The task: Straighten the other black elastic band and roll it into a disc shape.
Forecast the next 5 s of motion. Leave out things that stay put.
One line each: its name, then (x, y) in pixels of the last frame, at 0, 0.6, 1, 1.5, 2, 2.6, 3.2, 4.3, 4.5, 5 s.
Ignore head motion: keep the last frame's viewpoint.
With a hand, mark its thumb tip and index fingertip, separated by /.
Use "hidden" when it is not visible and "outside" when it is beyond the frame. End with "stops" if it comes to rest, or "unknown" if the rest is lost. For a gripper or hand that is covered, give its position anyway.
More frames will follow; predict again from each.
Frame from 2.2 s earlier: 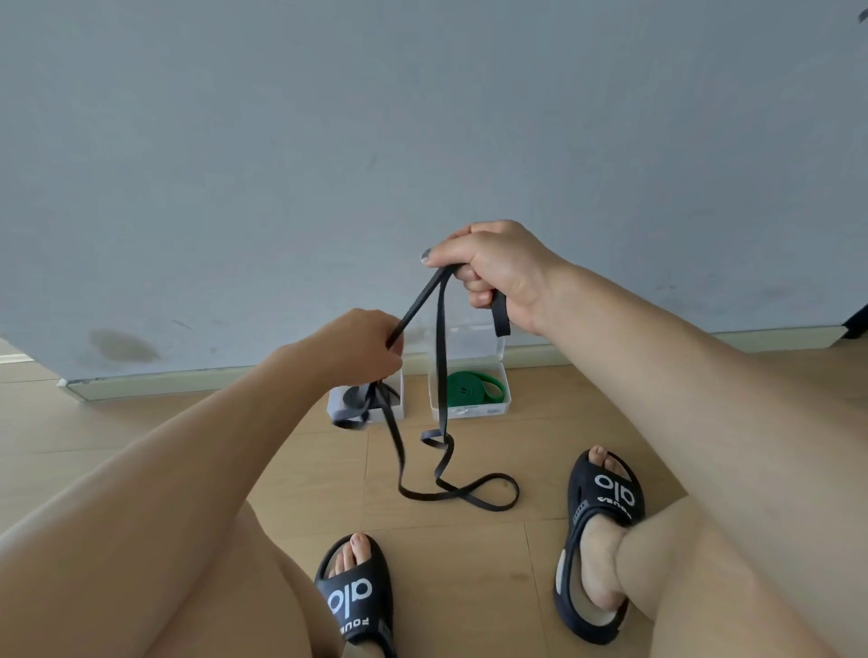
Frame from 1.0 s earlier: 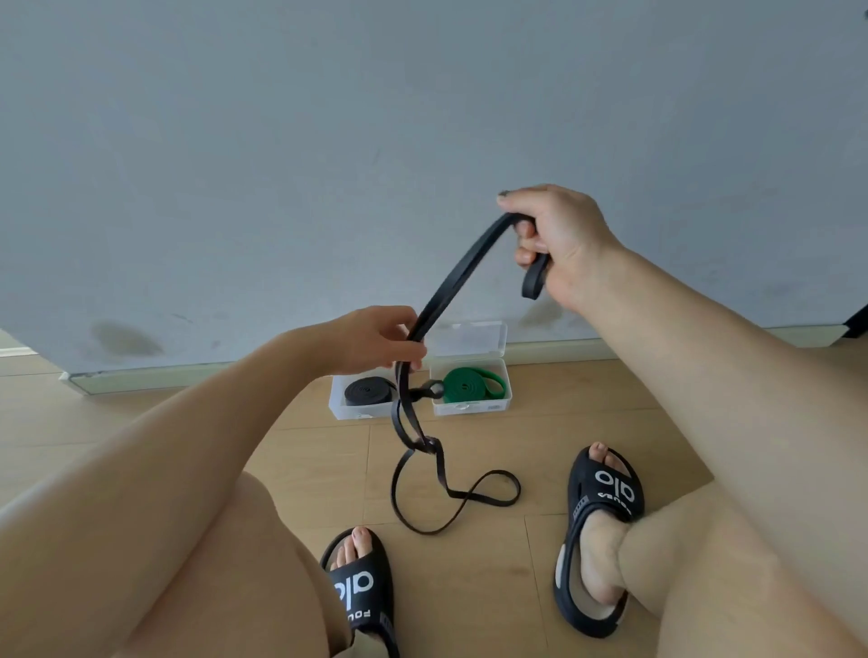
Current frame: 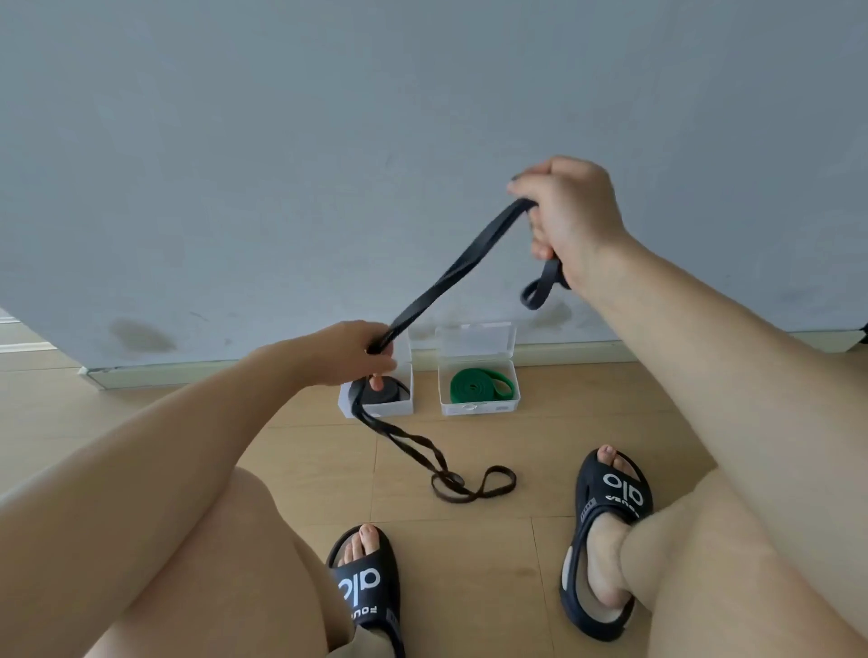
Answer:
long black elastic band: (400, 326) (443, 377) (369, 369) (402, 330) (400, 373) (400, 399) (369, 407) (411, 409) (428, 408) (417, 405)
left hand: (388, 362)/(380, 367) (458, 311)/(469, 327) (423, 319)/(405, 328) (354, 363)/(352, 371) (417, 337)/(414, 350) (361, 423)/(367, 398) (396, 342)/(391, 347) (443, 297)/(450, 308) (443, 297)/(449, 302) (448, 292)/(448, 291)
right hand: (515, 194)/(518, 202) (431, 254)/(423, 286) (416, 292)/(427, 314) (492, 339)/(485, 328) (453, 340)/(438, 307) (505, 348)/(499, 339) (487, 347)/(477, 333) (448, 286)/(461, 281) (475, 296)/(460, 272) (472, 281)/(470, 263)

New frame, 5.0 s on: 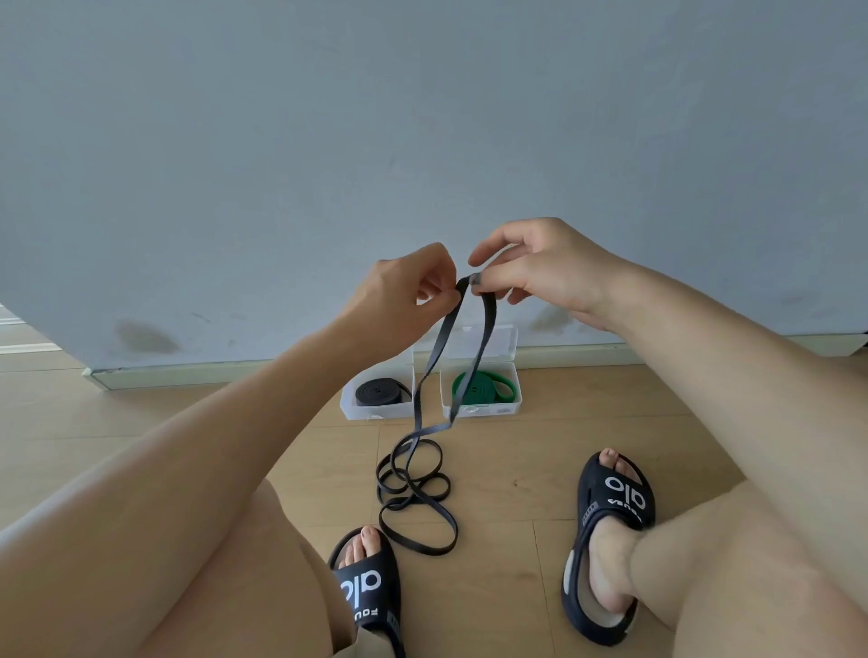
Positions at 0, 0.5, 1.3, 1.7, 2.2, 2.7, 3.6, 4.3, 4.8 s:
long black elastic band: (418, 407) (449, 404) (432, 395) (439, 395) (415, 387) (399, 395) (430, 399) (430, 389) (418, 378)
left hand: (449, 294)/(449, 293) (475, 295)/(465, 300) (442, 287)/(445, 288) (450, 291)/(448, 299) (437, 299)/(467, 322) (433, 306)/(452, 330) (446, 307)/(461, 334) (445, 306)/(440, 306) (435, 326)/(447, 323)
right hand: (473, 284)/(471, 266) (473, 249)/(480, 250) (458, 262)/(464, 274) (464, 254)/(473, 269) (470, 246)/(477, 263) (477, 263)/(455, 248) (453, 272)/(454, 283) (483, 256)/(486, 267) (503, 286)/(483, 298)

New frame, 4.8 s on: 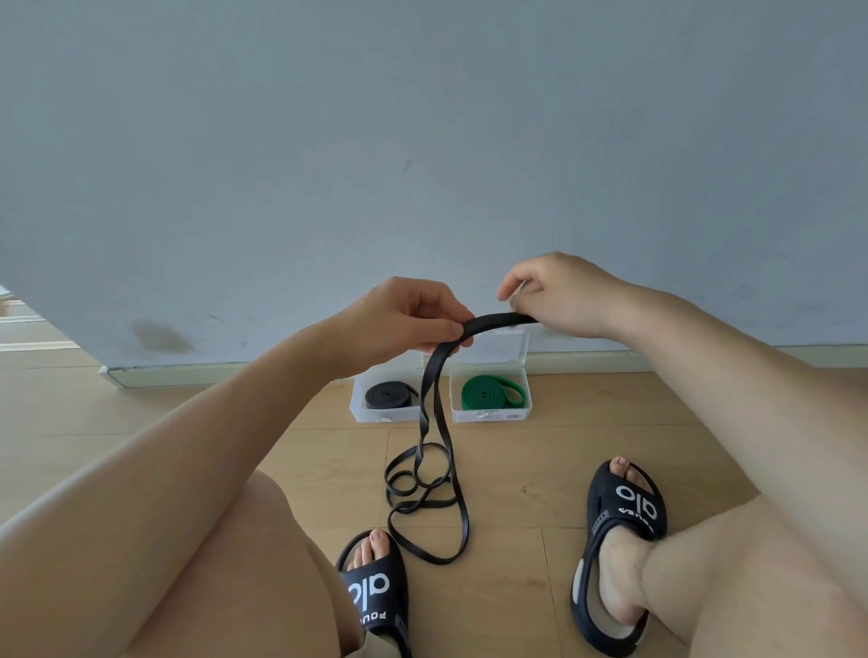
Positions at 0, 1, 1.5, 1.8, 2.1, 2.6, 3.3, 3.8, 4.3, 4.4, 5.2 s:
long black elastic band: (431, 383) (450, 374) (435, 365) (456, 357) (455, 349) (446, 348) (434, 353) (435, 365) (446, 364) (452, 363) (459, 352)
left hand: (450, 331)/(462, 329) (456, 323)/(480, 331) (451, 329)/(455, 335) (460, 315)/(464, 333) (452, 321)/(459, 341) (449, 312)/(454, 327) (448, 311)/(418, 290) (459, 332)/(438, 306) (465, 326)/(458, 317) (465, 329)/(463, 332) (462, 325)/(465, 340)
right hand: (518, 292)/(498, 304) (473, 266)/(483, 275) (464, 291)/(488, 335) (458, 308)/(480, 332) (480, 277)/(497, 297) (493, 265)/(508, 282) (503, 261)/(517, 283) (504, 307)/(479, 306) (451, 308)/(465, 329) (458, 309)/(464, 317) (474, 262)/(484, 269)

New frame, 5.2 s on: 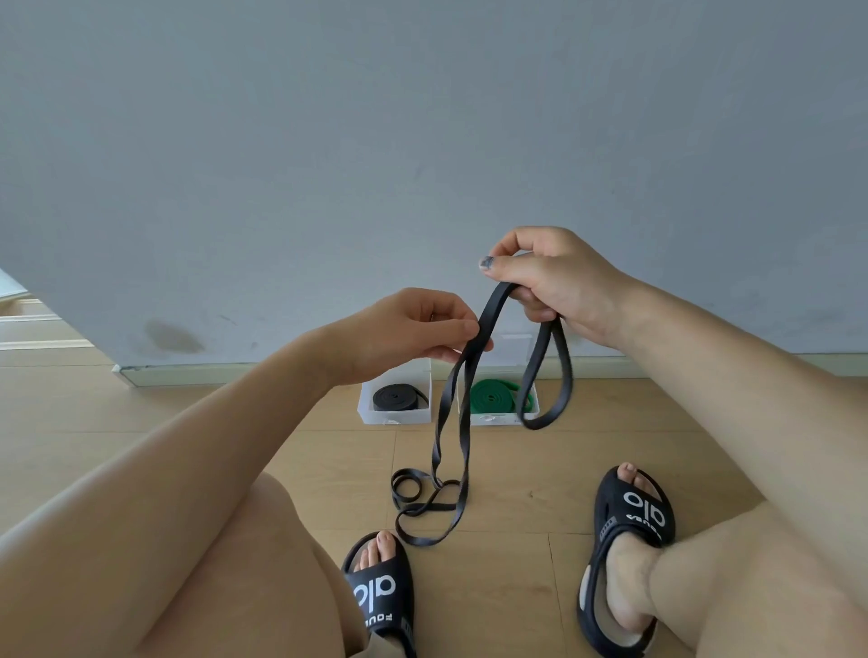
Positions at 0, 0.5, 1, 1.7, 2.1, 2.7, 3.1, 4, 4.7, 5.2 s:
long black elastic band: (471, 355) (470, 359) (477, 345) (439, 346) (446, 337) (471, 319) (458, 333) (481, 343) stops
left hand: (474, 328)/(477, 344) (470, 337)/(465, 338) (470, 328)/(472, 338) (455, 321)/(421, 306) (462, 315)/(433, 312) (454, 327)/(457, 322) (449, 329)/(465, 332) (468, 326)/(476, 325) (490, 313)/(478, 304) (480, 305)/(482, 309)
right hand: (487, 267)/(496, 273) (501, 242)/(513, 248) (520, 233)/(535, 241) (522, 243)/(529, 262) (469, 292)/(482, 333) (494, 278)/(501, 308) (504, 266)/(511, 297) (509, 256)/(526, 279) (516, 249)/(532, 266) (519, 247)/(527, 265)

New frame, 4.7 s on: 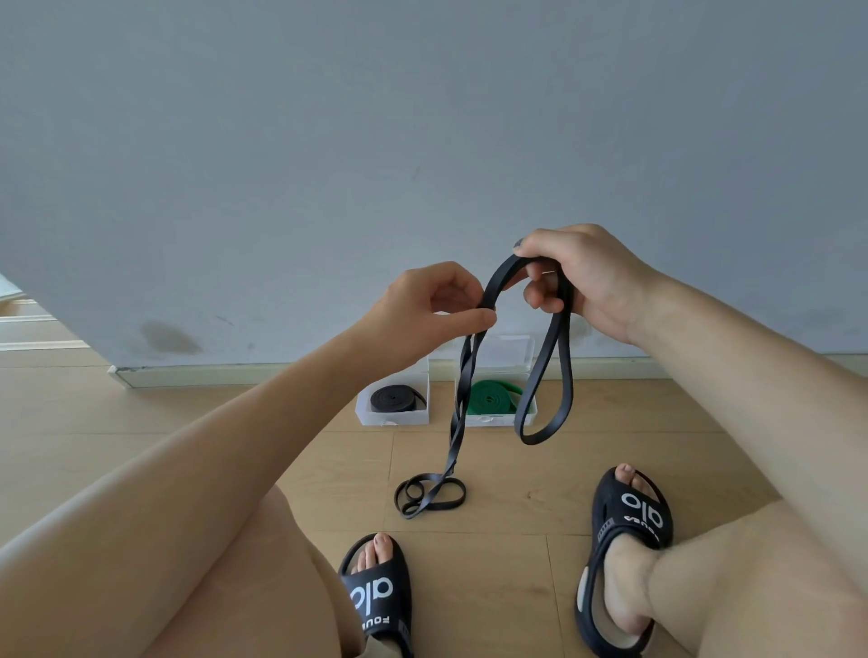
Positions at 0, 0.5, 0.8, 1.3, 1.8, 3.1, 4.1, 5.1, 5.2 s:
long black elastic band: (471, 346) (472, 341) (470, 341) (461, 348) (467, 354) (449, 367) (444, 354) (461, 341) (461, 338)
left hand: (487, 315)/(475, 306) (478, 307)/(479, 311) (471, 305)/(471, 305) (468, 323)/(466, 323) (478, 332)/(463, 310) (474, 347)/(474, 337) (458, 344)/(450, 340) (454, 356)/(460, 352) (448, 355)/(450, 353)
right hand: (514, 250)/(529, 268) (516, 248)/(524, 267) (518, 251)/(533, 278) (514, 276)/(495, 295) (497, 325)/(489, 337) (479, 324)/(488, 330) (511, 293)/(518, 306) (476, 315)/(497, 339) (479, 312)/(503, 336)

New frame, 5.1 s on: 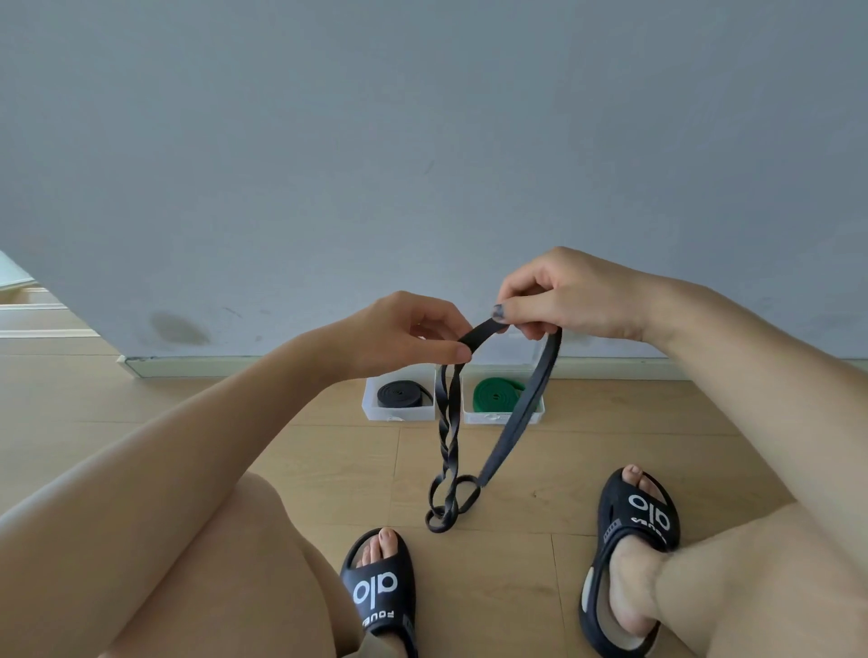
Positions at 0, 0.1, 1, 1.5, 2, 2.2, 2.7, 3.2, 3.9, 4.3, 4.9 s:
long black elastic band: (475, 338) (475, 336) (475, 344) (471, 352) (472, 315) (463, 320) (471, 318) (487, 319) (507, 339) (507, 348) (531, 311)
left hand: (467, 353)/(473, 349) (461, 352)/(463, 350) (456, 349)/(456, 346) (469, 341)/(463, 359) (458, 324)/(469, 308) (436, 335)/(452, 334) (482, 333)/(486, 333) (465, 332)/(455, 332) (468, 343)/(485, 343) (490, 343)/(494, 337) (500, 392)/(497, 368)
right hand: (490, 313)/(511, 337) (494, 309)/(518, 334) (491, 325)/(496, 353) (477, 327)/(512, 353) (484, 290)/(502, 315) (488, 278)/(509, 306) (491, 288)/(515, 312) (516, 289)/(531, 314) (547, 317)/(515, 333) (516, 331)/(536, 355) (546, 294)/(579, 312)

